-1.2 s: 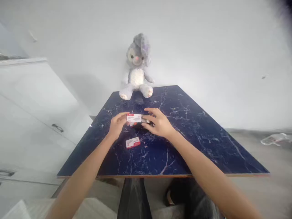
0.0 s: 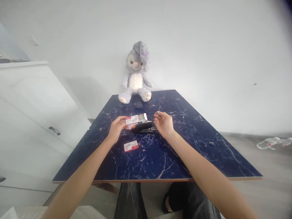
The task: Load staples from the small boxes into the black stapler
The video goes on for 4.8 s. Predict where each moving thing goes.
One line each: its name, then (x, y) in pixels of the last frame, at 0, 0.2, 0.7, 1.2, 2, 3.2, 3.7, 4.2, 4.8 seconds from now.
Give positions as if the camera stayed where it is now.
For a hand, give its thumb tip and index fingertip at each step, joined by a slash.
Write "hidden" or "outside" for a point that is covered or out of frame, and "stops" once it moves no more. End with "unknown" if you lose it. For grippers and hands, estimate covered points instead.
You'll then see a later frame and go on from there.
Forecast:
black stapler with orange button: (143, 127) (143, 127) (143, 127) (143, 127) (143, 127) (150, 127) (149, 127) (142, 127) (137, 129)
red and white staple box: (132, 120) (132, 120) (139, 122) (137, 126) (148, 140) stops
silver strip of staples: (156, 117) hidden hidden hidden hidden (160, 124) (154, 128) (153, 128) (156, 129)
left hand: (127, 122)/(128, 119) (128, 123)/(127, 120) (132, 126)/(131, 122) (131, 126)/(133, 122) (131, 127)/(132, 121) (136, 130)/(138, 123) (136, 130)/(138, 123) (136, 131)/(137, 125) (134, 133)/(135, 123)
right hand: (158, 113)/(158, 113) (152, 113)/(150, 114) (147, 117)/(146, 123) (154, 114)/(151, 112) (165, 121)/(162, 117) (161, 125)/(160, 123) (156, 130)/(155, 128) (155, 130)/(155, 129) (164, 130)/(163, 129)

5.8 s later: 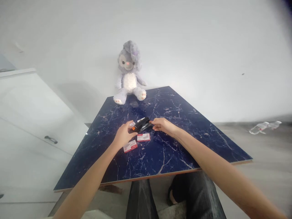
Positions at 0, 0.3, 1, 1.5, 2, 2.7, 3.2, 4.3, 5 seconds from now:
black stapler with orange button: (141, 125) (144, 125) (148, 122) (150, 124) (150, 124) (153, 122) (151, 127) stops
red and white staple box: (130, 147) (130, 147) (130, 147) (130, 147) (130, 147) (130, 147) (130, 147) (130, 147) (144, 133)
red and white staple box: (132, 124) (132, 124) (132, 124) (132, 124) (132, 124) (132, 124) (132, 124) (146, 134) (147, 139)
left hand: (137, 133)/(134, 121) (141, 133)/(137, 122) (144, 134)/(143, 121) (146, 133)/(147, 125) (150, 135)/(149, 129) (148, 140)/(143, 135) (144, 133)/(146, 127) (145, 144)/(144, 128) (149, 135)/(148, 125)
right hand: (152, 122)/(155, 125) (155, 124)/(158, 123) (159, 124)/(160, 119) (157, 127)/(158, 123) (155, 126)/(155, 124) (150, 127)/(153, 111) (149, 131)/(149, 115) (151, 126)/(149, 116) (151, 126)/(149, 116)

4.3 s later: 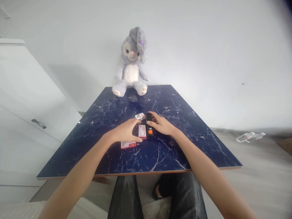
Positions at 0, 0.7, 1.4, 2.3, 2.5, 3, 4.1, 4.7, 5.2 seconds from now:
black stapler with orange button: (149, 124) (149, 124) (151, 124) (150, 124) (149, 124) (150, 123) (184, 107) stops
red and white staple box: (143, 138) (143, 138) (143, 138) (143, 138) (143, 138) (144, 134) (179, 116) stops
red and white staple box: (128, 145) (141, 129) (144, 129) (143, 128) (143, 128) (144, 128) (179, 110) (177, 111) (177, 111)
red and white staple box: (142, 130) (143, 135) (143, 135) (143, 135) (143, 135) (143, 132) (179, 114) stops
small white box with dark print: (140, 116) (140, 116) (140, 116) (142, 117) (142, 118) (143, 119) (176, 106) stops
left hand: (141, 140)/(142, 124) (146, 131)/(146, 121) (147, 138)/(147, 117) (139, 119)/(141, 117) (138, 118)/(140, 113) (146, 138)/(141, 113) (175, 112)/(172, 104) (116, 111)/(117, 113) (130, 115)/(126, 122)
right hand: (149, 123)/(148, 112) (148, 122)/(148, 112) (148, 122)/(148, 113) (149, 122)/(148, 113) (148, 122)/(148, 113) (149, 121)/(148, 114) (192, 103)/(186, 104) (196, 105)/(192, 102) (141, 117)/(140, 108)

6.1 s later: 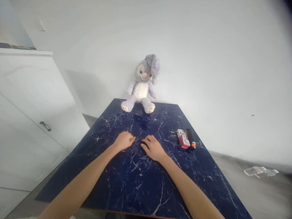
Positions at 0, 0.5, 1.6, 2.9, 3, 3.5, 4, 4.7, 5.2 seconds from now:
black stapler with orange button: (191, 139) (191, 139) (192, 137) (120, 133) (120, 133) (115, 133) (116, 132) (118, 136) (120, 136)
red and white staple box: (184, 147) (184, 147) (184, 147) (111, 143) (111, 143) hidden hidden hidden hidden
red and white staple box: (184, 141) (184, 141) (186, 141) (112, 137) (112, 136) (108, 135) (105, 133) stops
red and white staple box: (184, 144) (184, 144) (185, 144) (111, 141) (111, 140) hidden hidden hidden hidden
small white box with dark print: (181, 133) (181, 133) (182, 133) (115, 128) stops
left hand: (135, 136)/(131, 142) (132, 131)/(131, 136) (133, 130)/(136, 141) (109, 129)/(108, 132) (108, 128)/(107, 132) (109, 129)/(109, 129) (109, 137)/(109, 127) stops
right hand: (143, 143)/(141, 141) (146, 144)/(143, 143) (193, 140)/(190, 142) (120, 141)/(121, 137) (120, 141)/(122, 141) (112, 152)/(111, 147) (123, 135)/(122, 125) (135, 136)/(134, 129) (132, 137)/(132, 129)

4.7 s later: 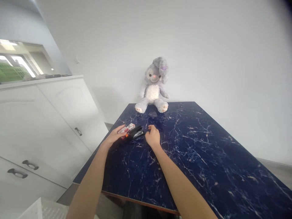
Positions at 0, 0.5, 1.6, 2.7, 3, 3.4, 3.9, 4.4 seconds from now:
red and white staple box: (124, 130) (124, 131) (115, 127) (121, 125) (122, 124) (123, 123) (142, 130) (157, 132)
silver strip of staples: hidden hidden hidden hidden (145, 130) (146, 129) (154, 126) (166, 127)
left hand: (127, 132)/(125, 125) (127, 134)/(126, 125) (118, 127)/(116, 124) (121, 126)/(121, 123) unknown
right hand: (150, 132)/(149, 127) (148, 134)/(147, 126) (146, 134)/(143, 130) (146, 134)/(144, 128) (148, 132)/(147, 125) (149, 130)/(147, 126) (153, 128)/(153, 131) (162, 127)/(163, 129)

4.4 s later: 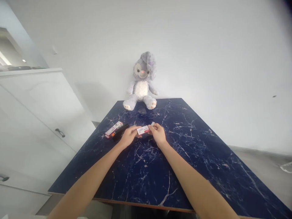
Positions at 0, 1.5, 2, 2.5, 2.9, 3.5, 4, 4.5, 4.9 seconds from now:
silver strip of staples: (152, 124) (147, 127) (147, 130) (146, 128) (146, 125) hidden hidden hidden hidden
left hand: (139, 130)/(142, 127) (133, 130)/(137, 126) (133, 131)/(138, 128) (134, 129)/(137, 127) (136, 129)/(138, 127) (141, 136)/(141, 126) (143, 140)/(141, 125) (144, 144)/(143, 127) (145, 145)/(143, 126)
right hand: (148, 125)/(149, 127) (149, 130)/(148, 129) (149, 133)/(146, 131) (149, 129)/(148, 128) (149, 128)/(148, 127) (149, 128)/(147, 124) (147, 129)/(144, 126) stops

